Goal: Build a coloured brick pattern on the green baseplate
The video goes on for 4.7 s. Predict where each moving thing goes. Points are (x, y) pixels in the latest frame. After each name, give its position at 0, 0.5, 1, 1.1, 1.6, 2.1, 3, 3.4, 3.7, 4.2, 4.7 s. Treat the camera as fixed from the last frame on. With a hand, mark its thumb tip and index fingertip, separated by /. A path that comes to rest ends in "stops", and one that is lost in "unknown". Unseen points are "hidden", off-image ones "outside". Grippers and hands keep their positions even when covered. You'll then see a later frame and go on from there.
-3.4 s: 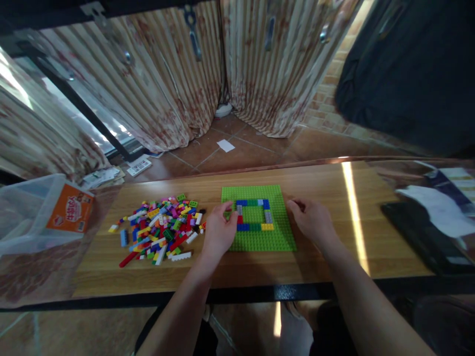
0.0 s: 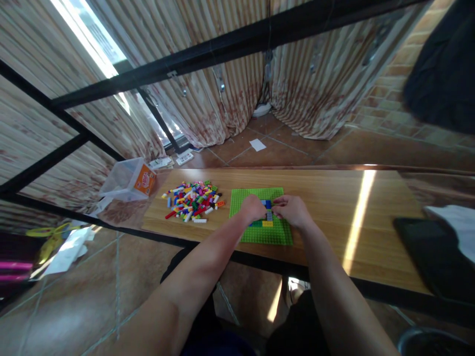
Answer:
left hand: (265, 215)/(264, 213) (264, 213)/(262, 211) (265, 218)/(264, 217) (264, 218)/(264, 218) (265, 219)/(263, 215) (266, 217)/(263, 214) (266, 217)/(265, 217) (267, 216)/(266, 217) (236, 198)/(239, 205) (241, 199)/(245, 206) (243, 191)/(246, 200)
right hand: (272, 210)/(271, 205) (272, 210)/(271, 206) (273, 211)/(271, 207) (273, 212)/(272, 208) (273, 213)/(272, 208) (274, 213)/(272, 208) (270, 215)/(272, 210) (270, 214)/(271, 209) (289, 197)/(289, 197) (276, 202)/(274, 200) (273, 196)/(271, 196)

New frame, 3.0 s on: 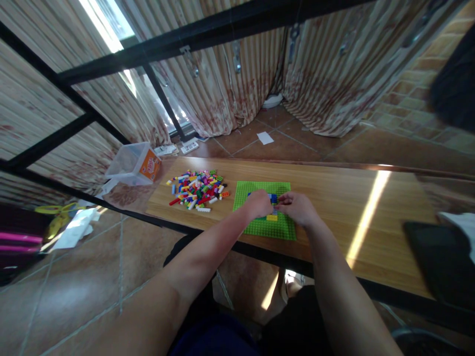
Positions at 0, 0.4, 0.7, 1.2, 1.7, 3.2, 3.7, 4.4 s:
yellow toy brick: hidden hidden hidden hidden hidden (284, 175) (277, 178) (261, 190)
left hand: (270, 210)/(269, 210) (272, 209)/(270, 210) (242, 189)/(243, 196) (246, 191)/(250, 197) (249, 183)/(250, 192) (244, 181)/(246, 181) (249, 190)/(252, 186) (250, 193)/(254, 188)
right hand: (274, 209)/(277, 203) (275, 208)/(276, 202) (296, 191)/(295, 192) (282, 196)/(279, 194) (279, 190)/(277, 189) (284, 174)/(289, 170) (276, 183)/(279, 181) (263, 192)/(266, 192)

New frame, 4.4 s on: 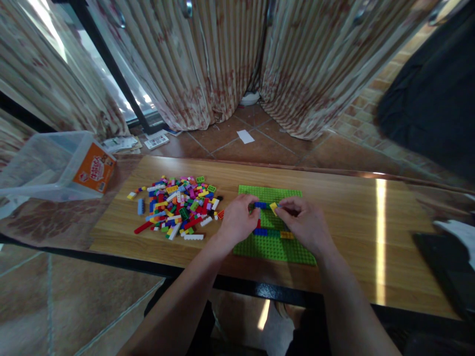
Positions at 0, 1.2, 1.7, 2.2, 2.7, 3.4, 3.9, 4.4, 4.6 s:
yellow toy brick: (274, 208) (265, 212) (264, 209) stops
left hand: (258, 210)/(261, 203) (260, 217)/(265, 207) (260, 216)/(264, 207) (258, 208)/(262, 201) (260, 205)/(260, 202) (260, 205)/(260, 204) (253, 202)/(258, 198) (260, 210)/(261, 201) (261, 210)/(261, 201)
right hand: (275, 209)/(277, 208) (271, 212)/(266, 216) (271, 207)/(268, 211) (281, 202)/(280, 201) (271, 207)/(275, 200) (269, 207)/(271, 203) (291, 198)/(284, 196) (283, 205)/(283, 204) (280, 206)/(281, 204)

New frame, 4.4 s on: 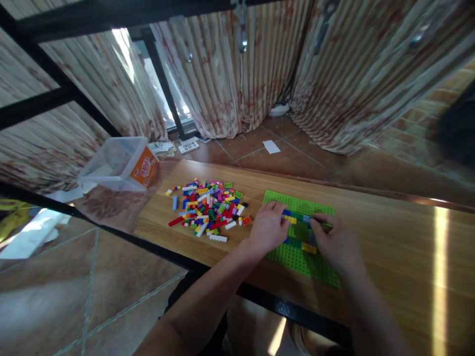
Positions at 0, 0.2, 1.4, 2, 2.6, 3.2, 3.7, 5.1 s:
left hand: (286, 221)/(288, 212) (287, 221)/(288, 212) (284, 217)/(287, 209) (276, 204)/(280, 199) (288, 221)/(293, 226) (271, 199)/(277, 200) (220, 210)/(216, 208) (278, 213)/(280, 211)
right hand: (312, 220)/(311, 218) (308, 220)/(309, 218) (317, 218)/(310, 215) (331, 218)/(320, 214) (323, 219)/(311, 215) (307, 213)/(299, 208) (272, 220)/(264, 217) (316, 220)/(315, 214)

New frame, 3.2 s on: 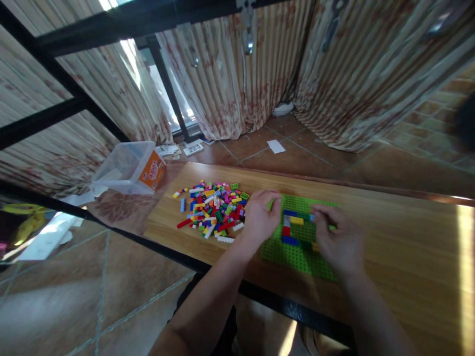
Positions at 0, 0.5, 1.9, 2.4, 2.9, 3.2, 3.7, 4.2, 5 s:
small lime green toy brick: hidden hidden hidden (311, 222) (300, 226) (294, 225) stops
left hand: (279, 200)/(286, 200) (227, 211)/(223, 209) (286, 214)/(288, 211) (285, 214)/(288, 215) (285, 215)/(289, 214) (284, 216)/(288, 215) (289, 221)/(286, 213) (288, 222)/(284, 208) (274, 207)/(277, 201)
right hand: (317, 214)/(308, 209) (281, 221)/(272, 218) (328, 221)/(325, 214) (314, 225)/(310, 220) (304, 229)/(299, 223) (297, 229)/(292, 223) (296, 228)/(295, 220) (295, 228)/(299, 224) (314, 214)/(313, 217)

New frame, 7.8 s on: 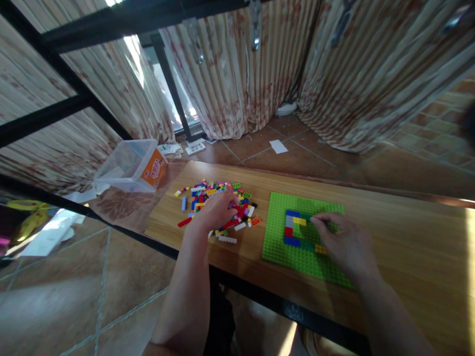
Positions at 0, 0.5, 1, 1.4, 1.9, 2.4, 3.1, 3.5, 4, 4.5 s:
red toy brick: hidden (295, 220) (315, 221) (314, 222) (314, 224) (318, 223) (313, 224) stops
left hand: (232, 211)/(236, 211) (296, 223)/(302, 222) (299, 222)/(301, 216) (295, 223)/(298, 217) (295, 223)/(298, 217) (294, 224)/(298, 218) (294, 224)/(298, 219) (296, 228)/(303, 220) (301, 234)/(307, 228) (301, 234)/(310, 224)

